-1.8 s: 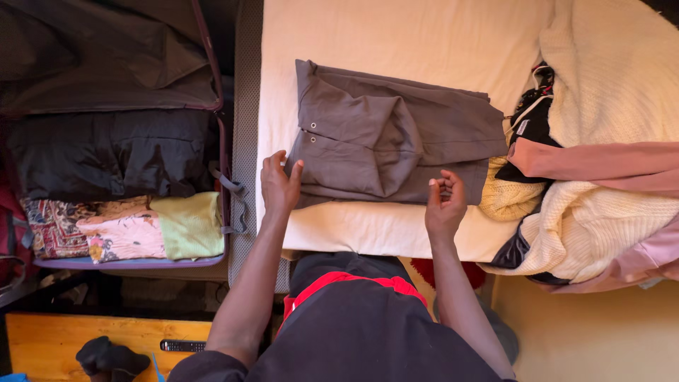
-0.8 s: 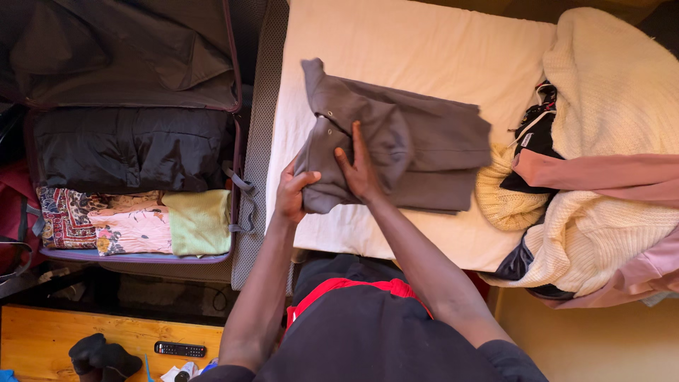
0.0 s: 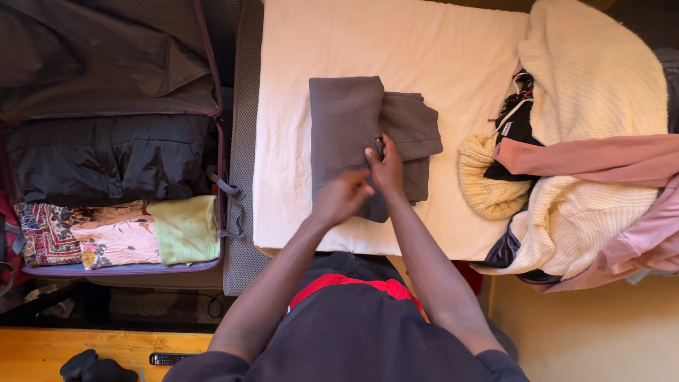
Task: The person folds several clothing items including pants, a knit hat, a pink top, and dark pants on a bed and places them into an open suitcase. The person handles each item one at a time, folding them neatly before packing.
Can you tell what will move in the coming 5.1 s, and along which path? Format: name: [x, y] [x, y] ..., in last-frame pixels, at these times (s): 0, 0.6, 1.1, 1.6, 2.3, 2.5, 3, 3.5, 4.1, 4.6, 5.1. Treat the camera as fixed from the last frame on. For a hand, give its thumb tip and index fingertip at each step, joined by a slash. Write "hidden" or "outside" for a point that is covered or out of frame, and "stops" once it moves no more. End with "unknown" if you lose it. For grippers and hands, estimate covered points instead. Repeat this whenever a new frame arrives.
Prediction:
grey pants: [371, 143] [370, 144] [368, 138] [372, 142] [372, 143] [382, 141] [411, 149] [403, 155] [317, 209] [204, 265] [207, 280]
left hand: [370, 190]/[366, 172] [338, 176]/[326, 149] [353, 210]/[356, 207] [327, 179]/[304, 172] [338, 181]/[324, 141] [360, 185]/[344, 143] [379, 167]/[365, 150] [392, 159]/[395, 150] [297, 235]/[314, 206] [180, 305]/[194, 271] [187, 325]/[202, 293]
right hand: [365, 148]/[380, 130] [381, 189]/[412, 179] [398, 204]/[387, 196] [392, 207]/[419, 173] [359, 175]/[372, 170] [383, 177]/[404, 158] [428, 142]/[437, 148] [440, 137]/[425, 143] [342, 177]/[330, 171] [280, 285]/[277, 254] [253, 290]/[242, 279]

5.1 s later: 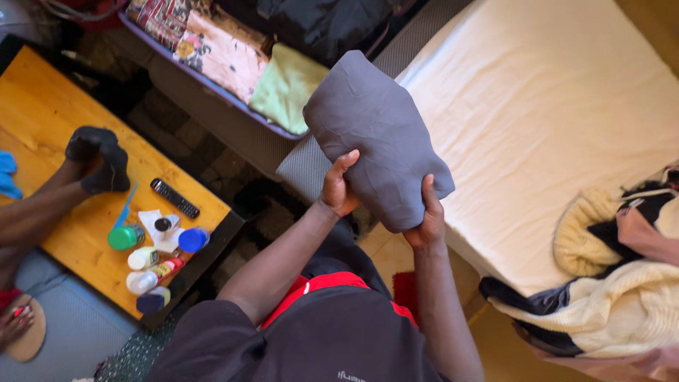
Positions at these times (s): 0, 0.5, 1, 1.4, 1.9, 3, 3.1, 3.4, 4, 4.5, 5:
grey pants: [377, 140] [330, 147] [257, 74] [206, 13] outside outside outside outside outside outside outside
left hand: [353, 157]/[372, 146] [255, 132]/[296, 123] [180, 62]/[226, 60] [141, 12]/[180, 19] outside unknown
right hand: [432, 179]/[406, 165] [387, 173]/[376, 158] [311, 94]/[301, 90] [247, 26]/[250, 25] outside [226, 32]/[228, 35] [226, 32]/[227, 36] [225, 38]/[228, 47] [225, 41]/[229, 51] [229, 47]/[229, 52] [297, 109]/[297, 107]

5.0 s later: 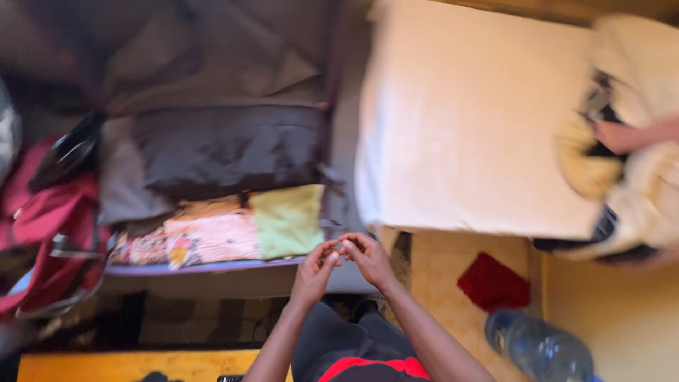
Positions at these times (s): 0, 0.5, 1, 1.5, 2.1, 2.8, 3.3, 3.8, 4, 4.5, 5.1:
cream knit hat: [584, 159] [584, 159] [584, 159] [584, 159] [584, 159] [552, 190] [542, 167] [505, 169] [484, 183] [501, 156] [479, 205]
left hand: [333, 254]/[333, 242] [505, 278]/[503, 266] [539, 278]/[536, 271] [517, 209]/[514, 208] [567, 190]/[562, 189] [552, 175]/[541, 183] [559, 166]/[554, 156] [503, 160]/[510, 151] [496, 174]/[510, 166] [507, 146]/[498, 128] [508, 220]/[482, 221]
right hand: [347, 244]/[341, 241] [521, 272]/[511, 266] [554, 286]/[544, 280] [533, 233]/[523, 228] [578, 207]/[571, 203] [604, 192]/[591, 180] [621, 191]/[597, 175] [604, 200]/[610, 197] [563, 194]/[557, 182] [589, 168]/[584, 157] [540, 206]/[532, 212]

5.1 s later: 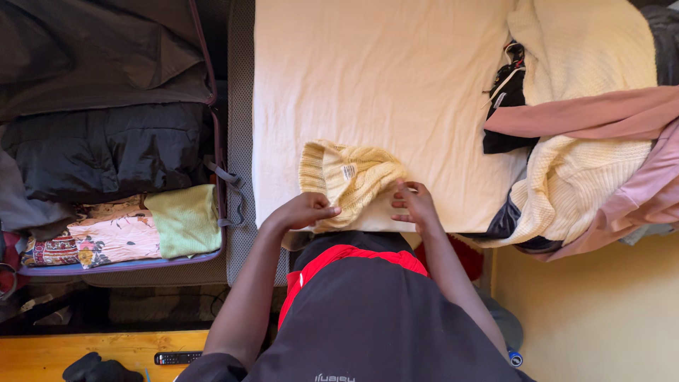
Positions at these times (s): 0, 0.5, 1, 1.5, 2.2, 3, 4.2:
cream knit hat: [350, 183] [351, 186] [378, 181] [399, 174] [406, 182] [415, 185] [399, 174]
left hand: [339, 207]/[327, 207] [362, 186]/[347, 169] [333, 167]/[341, 167] [366, 170]/[357, 148] [404, 184]/[405, 151] [377, 182]/[377, 164] [388, 169]/[380, 136]
right hand: [400, 181]/[405, 184] [392, 190]/[397, 177] [429, 191]/[436, 177] [449, 196]/[457, 179] [422, 157]/[414, 152] [469, 154]/[453, 161] [436, 184]/[438, 171]

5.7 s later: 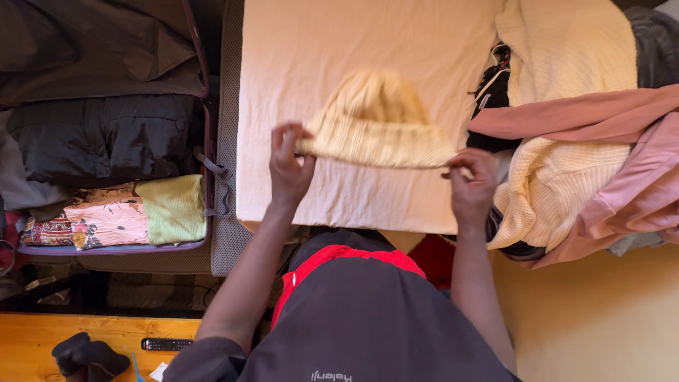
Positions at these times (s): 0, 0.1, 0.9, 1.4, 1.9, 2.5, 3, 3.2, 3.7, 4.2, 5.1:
cream knit hat: [377, 125] [365, 154] [362, 160] [353, 154] [327, 183] [318, 229] [249, 253] [201, 264] [82, 222] [79, 199] [84, 199]
left hand: [309, 153]/[309, 137] [313, 176]/[311, 161] [324, 177]/[320, 173] [338, 166]/[342, 156] [308, 198]/[313, 169] [309, 241]/[301, 214] [230, 271]/[250, 249] [198, 273]/[206, 255] [79, 228]/[90, 233] [97, 189]/[79, 211] [109, 186]/[101, 192]
right hand: [450, 166]/[451, 164] [432, 181]/[431, 176] [390, 181]/[410, 174] [341, 186]/[357, 152] [358, 178]/[366, 157] [312, 240]/[317, 199] [243, 252]/[244, 215] [190, 259]/[193, 228] [148, 237]/[158, 228] [152, 219]/[166, 207] [133, 212]/[149, 200]

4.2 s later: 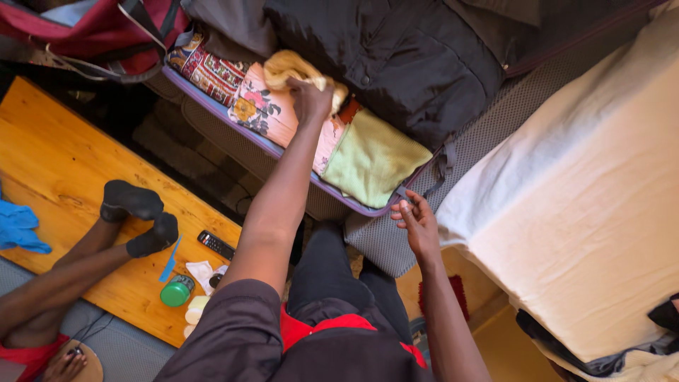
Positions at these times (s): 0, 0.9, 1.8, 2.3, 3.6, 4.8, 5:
cream knit hat: [301, 76] [315, 90] [331, 89] [342, 93] [340, 77] stops
left hand: [330, 88]/[285, 84] [356, 107]/[328, 94] [317, 78]/[317, 71] [329, 82]/[325, 79] [479, 276]/[480, 268] outside outside
right hand: [403, 202]/[406, 191] [384, 173]/[390, 164] [349, 107]/[352, 96] [371, 102]/[372, 97] [495, 287]/[507, 275] outside outside

